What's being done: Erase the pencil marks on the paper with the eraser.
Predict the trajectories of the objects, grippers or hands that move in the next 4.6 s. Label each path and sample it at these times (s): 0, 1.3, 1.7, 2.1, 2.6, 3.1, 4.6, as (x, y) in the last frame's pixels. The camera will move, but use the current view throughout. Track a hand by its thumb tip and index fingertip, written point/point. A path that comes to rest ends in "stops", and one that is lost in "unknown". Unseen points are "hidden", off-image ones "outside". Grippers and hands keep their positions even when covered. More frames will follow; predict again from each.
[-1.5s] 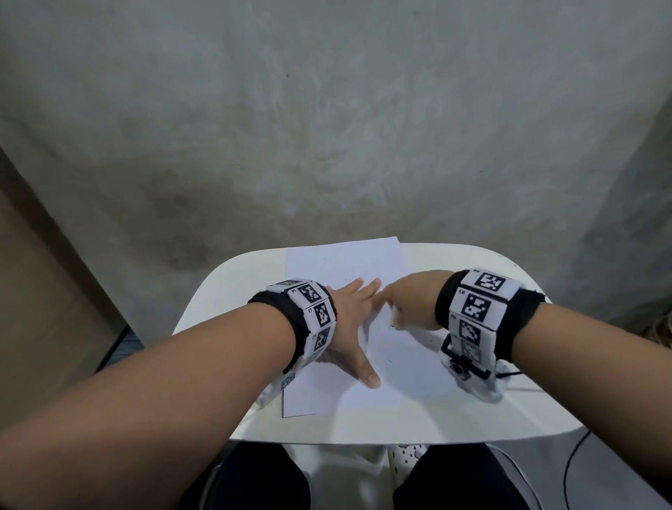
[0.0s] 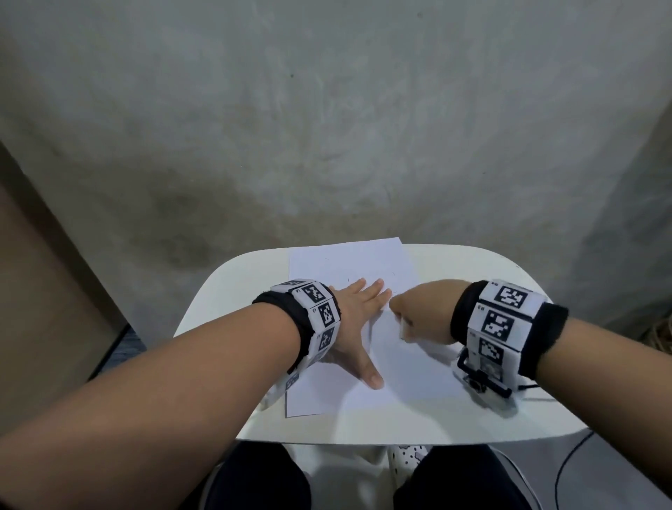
small white eraser: (404, 329) (397, 324) (394, 305) (392, 297) (377, 334) (373, 354) (362, 330)
left hand: (373, 384)/(389, 288) (374, 384)/(387, 288) (375, 384)/(387, 289) (340, 390)/(353, 293) stops
right hand: (403, 334)/(406, 328) (384, 325)/(388, 331) (380, 305)/(385, 310) (382, 299)/(392, 302) (381, 337)/(378, 331) (378, 351)/(374, 347) (361, 333)/(368, 331)

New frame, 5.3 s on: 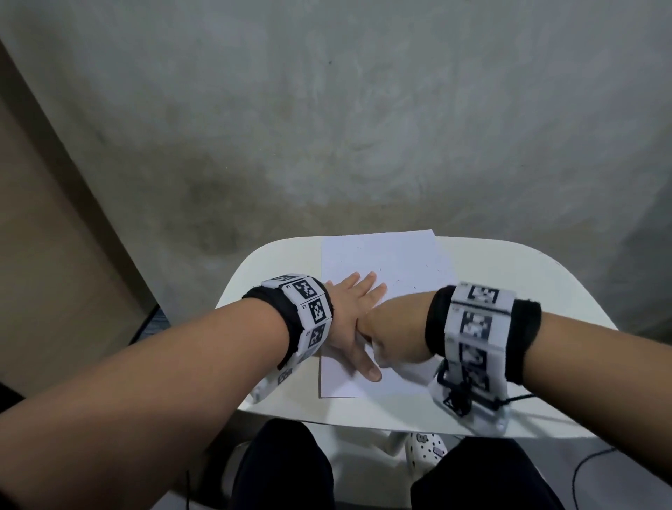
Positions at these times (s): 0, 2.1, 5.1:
small white eraser: (376, 354) (365, 328) (346, 351)
left hand: (370, 377)/(386, 283) (347, 382)/(362, 283) (330, 382)/(345, 286)
right hand: (381, 343)/(370, 327) (363, 336)/(355, 318) (353, 340)/(351, 325)

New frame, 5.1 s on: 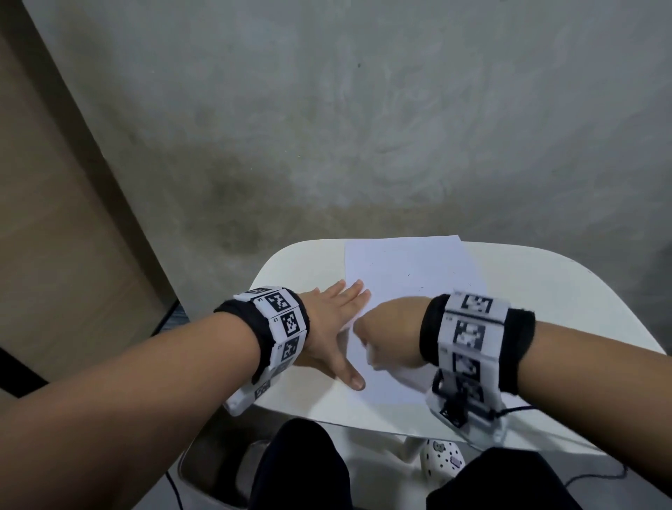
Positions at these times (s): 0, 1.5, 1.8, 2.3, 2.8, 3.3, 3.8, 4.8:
small white eraser: (371, 355) (469, 320) (467, 318) (467, 318) (465, 319) (466, 319) (469, 316) hidden
left hand: (355, 386)/(370, 289) (461, 407)/(469, 337) (392, 339)/(365, 279) (385, 335)/(363, 273) (379, 351)/(359, 283) (417, 399)/(412, 314) (477, 428)/(468, 332) (379, 388)/(392, 289)
right hand: (378, 344)/(375, 330) (462, 323)/(474, 326) stops

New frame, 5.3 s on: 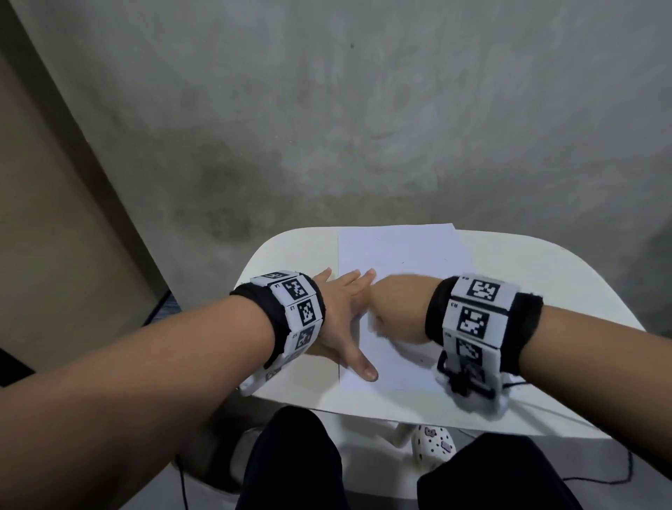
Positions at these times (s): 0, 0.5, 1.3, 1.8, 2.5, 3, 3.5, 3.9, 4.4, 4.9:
white sheet of paper: (411, 303) (411, 303) (411, 303) (411, 303) (415, 309) (403, 320) stops
small white eraser: hidden (398, 297) (431, 312) (439, 331) (438, 254) (424, 295) (428, 293) (425, 267) (427, 275) (444, 265)
left hand: (371, 376)/(383, 277) (370, 378)/(384, 280) (369, 376)/(384, 277) (368, 376)/(385, 277) (393, 346)/(386, 268) (387, 326)/(385, 246) (387, 327)/(380, 247) (385, 326)/(379, 247) (385, 327)/(379, 247) (391, 327)/(380, 247)

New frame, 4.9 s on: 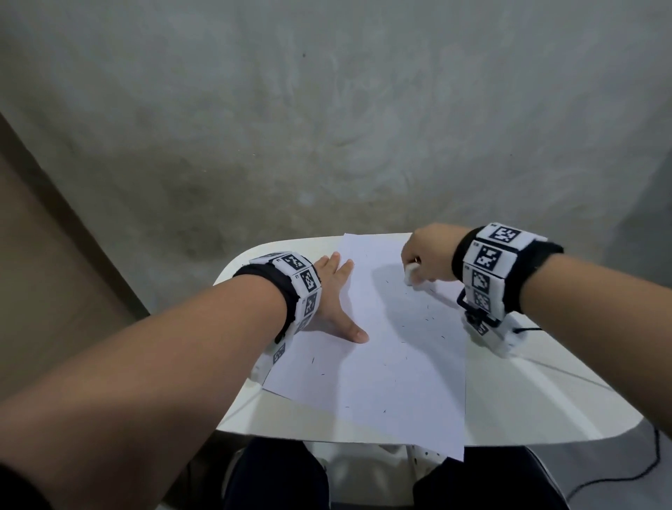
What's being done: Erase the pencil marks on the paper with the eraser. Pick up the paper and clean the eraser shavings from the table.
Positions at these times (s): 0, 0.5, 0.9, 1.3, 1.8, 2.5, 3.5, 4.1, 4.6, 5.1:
white sheet of paper: (378, 328) (378, 328) (389, 325) (408, 323) (417, 326) stops
small white eraser: (411, 272) (396, 260) (413, 264) (409, 265) (347, 276) (349, 255) (365, 265) (475, 218) (452, 234) (445, 236)
left hand: (362, 339)/(348, 257) (361, 341)/(352, 257) (377, 335)/(352, 257) (351, 300)/(340, 238) (350, 306)/(341, 244) stops
right hand: (413, 275)/(416, 278) (400, 263)/(401, 264) (417, 266)/(426, 271) (419, 266)/(422, 264) (362, 277)/(353, 276) (356, 265)/(360, 260) (369, 273)/(373, 266) (476, 215)/(480, 225) (439, 250)/(453, 238) (432, 267)/(440, 249)

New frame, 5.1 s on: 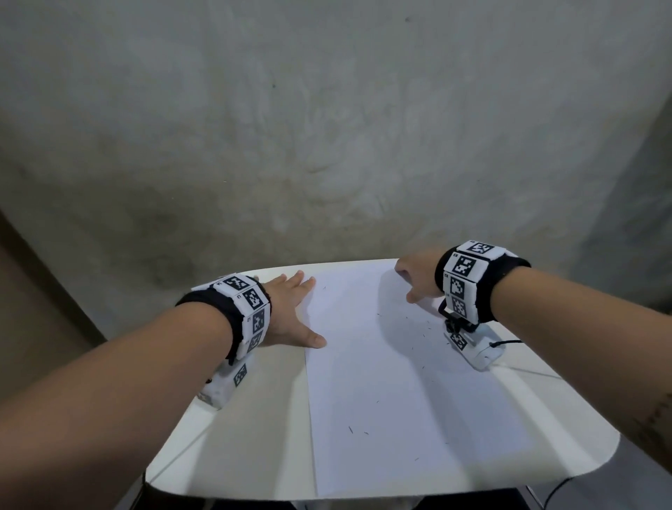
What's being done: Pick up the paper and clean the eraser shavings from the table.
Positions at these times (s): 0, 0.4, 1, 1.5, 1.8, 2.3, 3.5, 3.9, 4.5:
white sheet of paper: (393, 361) (388, 359) (379, 350) (370, 312) (373, 275) (380, 261) (377, 206) (375, 206) (378, 200)
small white eraser: (419, 263) (414, 265) (406, 268) (436, 271) (452, 279) (492, 298) hidden hidden hidden
left hand: (323, 340)/(311, 275) (319, 306)/(302, 272) (317, 283)/(313, 245) (301, 245)/(297, 230) (304, 235)/(290, 219) (292, 241)/(286, 244) (289, 243)/(284, 240) (287, 250)/(282, 249) (303, 268)/(299, 256)
right hand: (407, 294)/(414, 277) (406, 297)/(410, 279) (405, 293)/(401, 259) (424, 289)/(423, 278) (435, 267)/(439, 268) (445, 255)/(455, 259) (451, 263)/(443, 268) (448, 273)/(441, 279) (430, 286)/(429, 293)

